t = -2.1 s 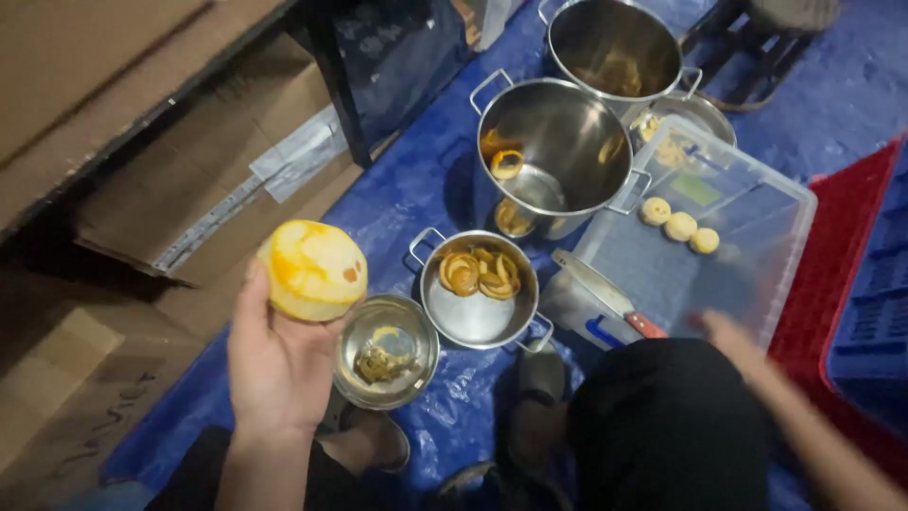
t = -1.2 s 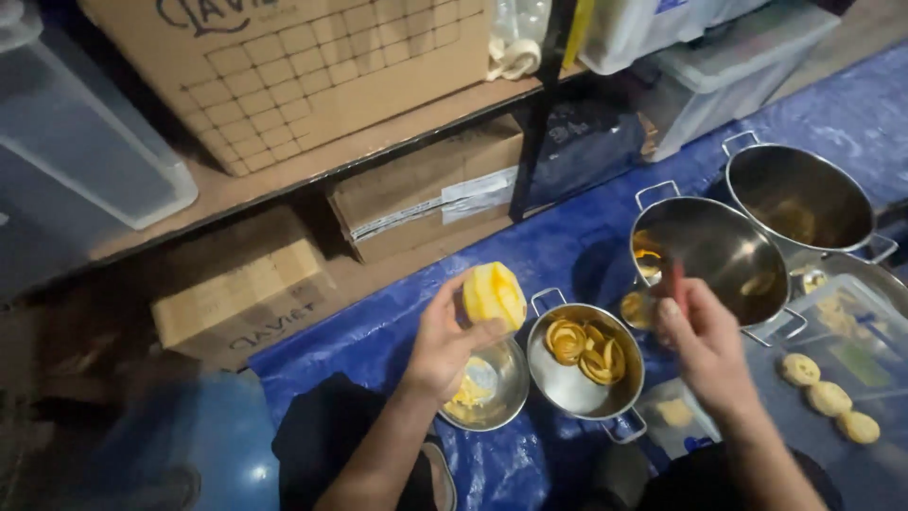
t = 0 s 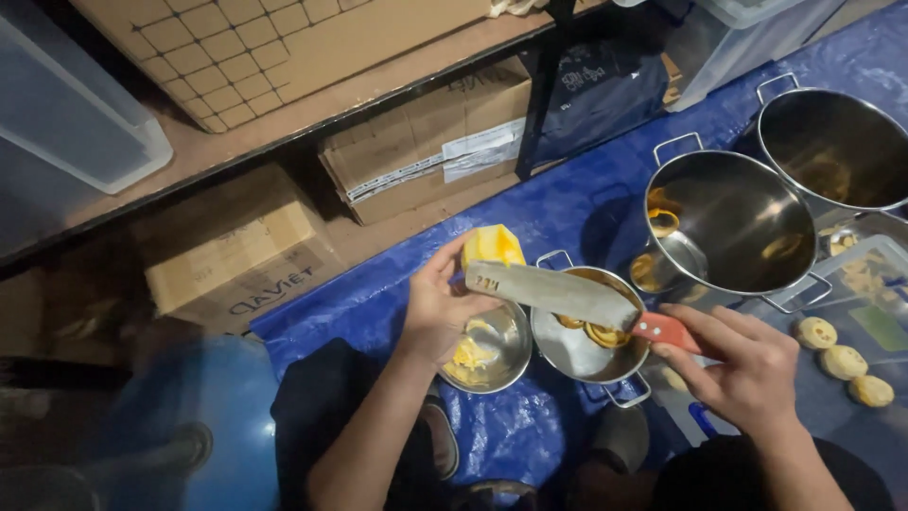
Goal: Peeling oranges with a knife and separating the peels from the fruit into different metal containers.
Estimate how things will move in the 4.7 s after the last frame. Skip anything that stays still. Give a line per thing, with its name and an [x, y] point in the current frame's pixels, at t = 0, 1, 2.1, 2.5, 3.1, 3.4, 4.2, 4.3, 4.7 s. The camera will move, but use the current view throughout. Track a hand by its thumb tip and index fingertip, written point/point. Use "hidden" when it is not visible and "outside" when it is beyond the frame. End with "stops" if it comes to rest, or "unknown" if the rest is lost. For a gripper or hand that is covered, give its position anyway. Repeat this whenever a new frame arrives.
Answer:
partly peeled orange: [491, 250] [506, 259] [432, 234] [466, 237] [495, 258] [494, 263] [478, 251] [477, 246] [494, 250]
knife with red handle: [585, 302] [593, 300] [551, 355] [556, 324] [562, 328] [571, 327] [591, 316] [577, 323] [570, 317]
left hand: [507, 301]/[480, 234] [515, 310]/[493, 230] [415, 252]/[397, 216] [446, 262]/[437, 213] [475, 293]/[479, 225] [470, 292]/[481, 228] [477, 296]/[456, 213] [477, 294]/[456, 214] [492, 305]/[475, 226]
right hand: [655, 345]/[670, 313] [674, 343]/[681, 314] [568, 367]/[566, 401] [624, 373]/[630, 339] [635, 376]/[647, 340] [644, 375]/[656, 339] [666, 372]/[672, 340] [655, 375]/[659, 344] [644, 371]/[655, 339]

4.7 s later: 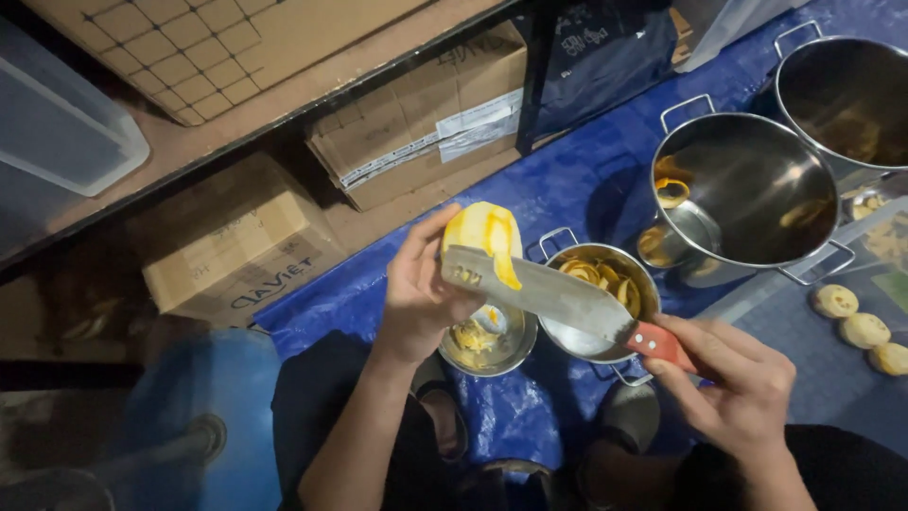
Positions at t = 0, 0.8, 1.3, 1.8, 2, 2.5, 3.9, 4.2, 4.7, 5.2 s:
partly peeled orange: [481, 238] [479, 247] [449, 244] [472, 252] [484, 253] [496, 261] [356, 257] [398, 273] [416, 268] [426, 277]
knife with red handle: [570, 301] [590, 300] [585, 306] [572, 315] [567, 313] [578, 309] [528, 304] [541, 285] [511, 314] [512, 329]
left hand: [480, 298]/[461, 212] [492, 304]/[463, 223] [465, 301]/[427, 210] [482, 316]/[448, 228] [491, 321]/[463, 234] [509, 327]/[481, 242] [364, 285]/[332, 227] [415, 319]/[379, 250] [439, 320]/[392, 241] [452, 332]/[404, 245]
right hand: [647, 358]/[658, 324] [667, 361]/[673, 326] [664, 361]/[662, 330] [649, 371]/[648, 337] [642, 366]/[644, 334] [656, 359]/[659, 328] [573, 363]/[583, 336] [603, 346]/[604, 324] [580, 366]/[594, 338] [580, 378]/[597, 345]

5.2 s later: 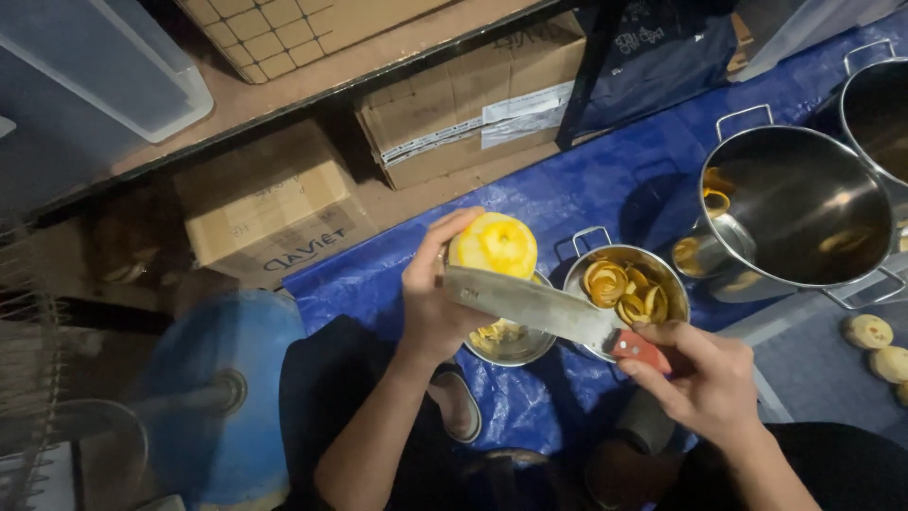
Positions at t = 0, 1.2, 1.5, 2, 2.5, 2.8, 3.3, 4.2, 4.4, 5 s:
partly peeled orange: [492, 248] [502, 251] [506, 249] [501, 249] [492, 254] [482, 254] [465, 250] [450, 242] [460, 247] [468, 271]
knife with red handle: [556, 314] [579, 309] [579, 301] [563, 289] [546, 287] [537, 280] [531, 279] [543, 327] [551, 323] [562, 323]
left hand: [515, 304]/[473, 215] [517, 300]/[488, 223] [523, 292]/[488, 225] [521, 277]/[485, 227] [513, 277]/[473, 244] [506, 279]/[470, 252] [492, 272]/[440, 247] [477, 293]/[421, 231] [481, 295]/[430, 231] [464, 313]/[455, 238]
right hand: [623, 368]/[643, 338] [648, 365]/[662, 344] [641, 360]/[654, 336] [620, 358]/[628, 344] [599, 360]/[599, 355] [592, 358]/[582, 351] [587, 361]/[581, 358] [595, 397]/[609, 383] [610, 395]/[626, 378] [630, 385]/[647, 363]

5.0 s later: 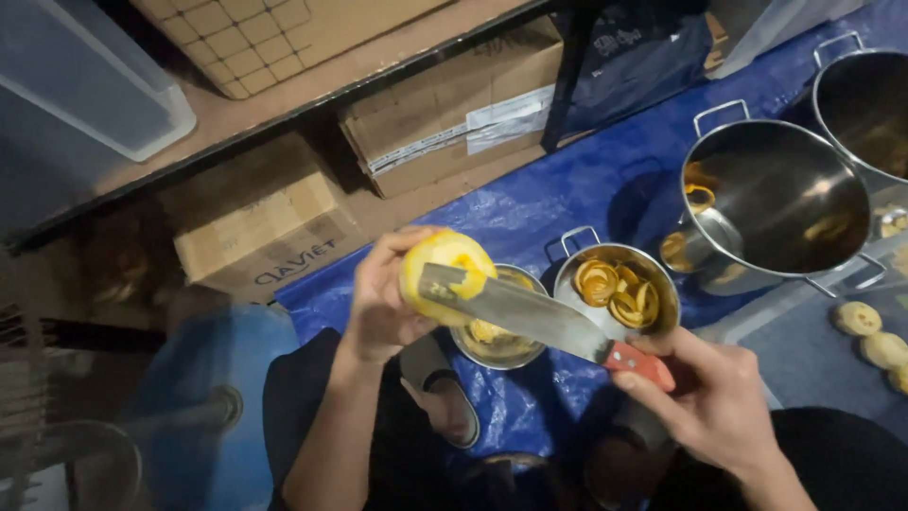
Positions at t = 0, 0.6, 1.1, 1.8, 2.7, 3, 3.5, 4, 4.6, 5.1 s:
partly peeled orange: [447, 273] [433, 301] [394, 258] [404, 226] [463, 249] [467, 254] [463, 258] [482, 275] [482, 262] [483, 264]
knife with red handle: [546, 321] [529, 339] [542, 325] [551, 273] [582, 303] [567, 301] [590, 307] [608, 299] [597, 315] [586, 314]
left hand: [444, 314]/[433, 241] [400, 292]/[444, 265] [375, 294]/[380, 217] [419, 255]/[368, 202] [463, 293]/[451, 219] [462, 302]/[462, 224] [458, 306]/[457, 225] [472, 324]/[472, 235] [477, 306]/[474, 228] [486, 313]/[476, 227]
right hand: [615, 380]/[630, 357] [607, 381]/[617, 359] [608, 372]/[611, 351] [582, 326]/[575, 332] [653, 359]/[673, 328] [640, 357]/[664, 327] [662, 365]/[684, 333] [681, 358]/[697, 325] [671, 371]/[692, 340] [656, 372]/[680, 341]

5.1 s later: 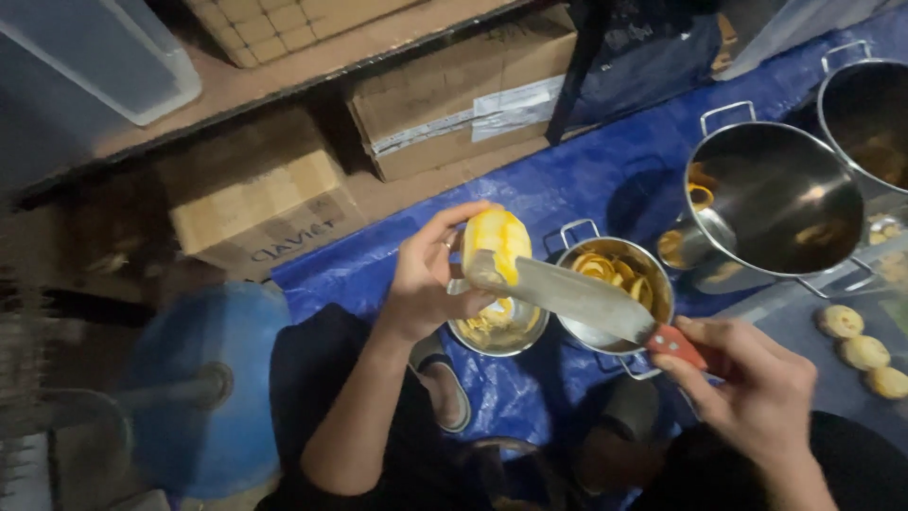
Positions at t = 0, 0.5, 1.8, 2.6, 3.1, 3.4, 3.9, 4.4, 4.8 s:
partly peeled orange: [497, 247] [493, 244] [489, 252] [501, 275] [505, 264] [499, 260] [507, 268] [506, 273] [476, 273]
knife with red handle: [590, 302] [593, 295] [598, 303] [609, 300] [601, 295] [593, 299] [578, 303] [557, 298] [556, 286]
left hand: [498, 295]/[490, 210] [497, 292]/[488, 210] [491, 302]/[486, 214] [492, 322]/[512, 241] [501, 309]/[512, 230] [506, 303]/[509, 227] [511, 319]/[521, 239] [512, 322]/[514, 238] [476, 316]/[469, 222]
right hand: [657, 361]/[681, 332] [660, 357]/[682, 327] [663, 360]/[683, 326] [682, 335]/[694, 302] [669, 332]/[674, 300] [653, 339]/[666, 314] [646, 344]/[661, 320] [619, 339]/[631, 312] [610, 335]/[616, 312]

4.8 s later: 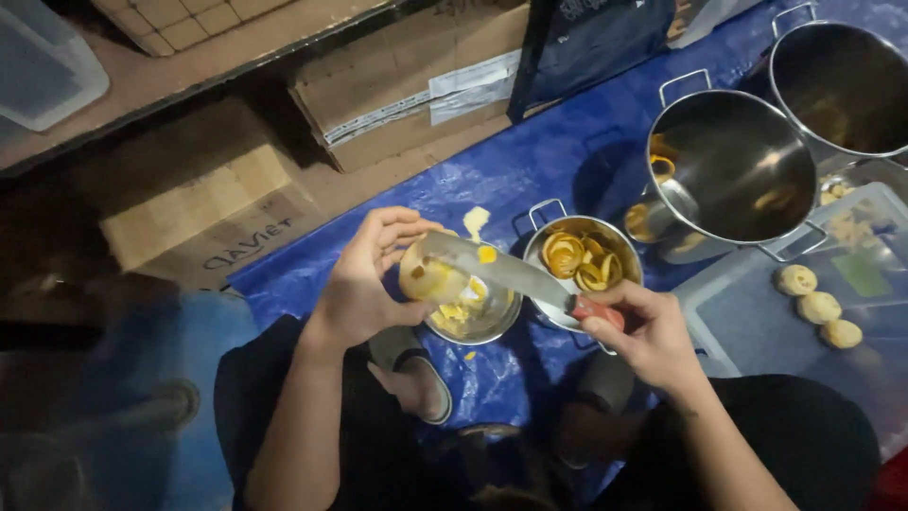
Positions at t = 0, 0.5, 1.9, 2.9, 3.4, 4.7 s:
partly peeled orange: [434, 271] [453, 279] [395, 233] [349, 210] [368, 234] [436, 192]
knife with red handle: [519, 277] [526, 238] [490, 326] [492, 303] [492, 303] [494, 314]
left hand: [437, 317]/[422, 218] [454, 325]/[441, 240] [417, 262]/[360, 206] [367, 226]/[331, 191] [380, 246]/[354, 223] [445, 214]/[403, 168]
right hand: [577, 321]/[582, 297] [573, 304]/[549, 318] [504, 345]/[501, 366] [474, 377]/[482, 363] [484, 369]/[484, 371] [512, 355]/[522, 337]

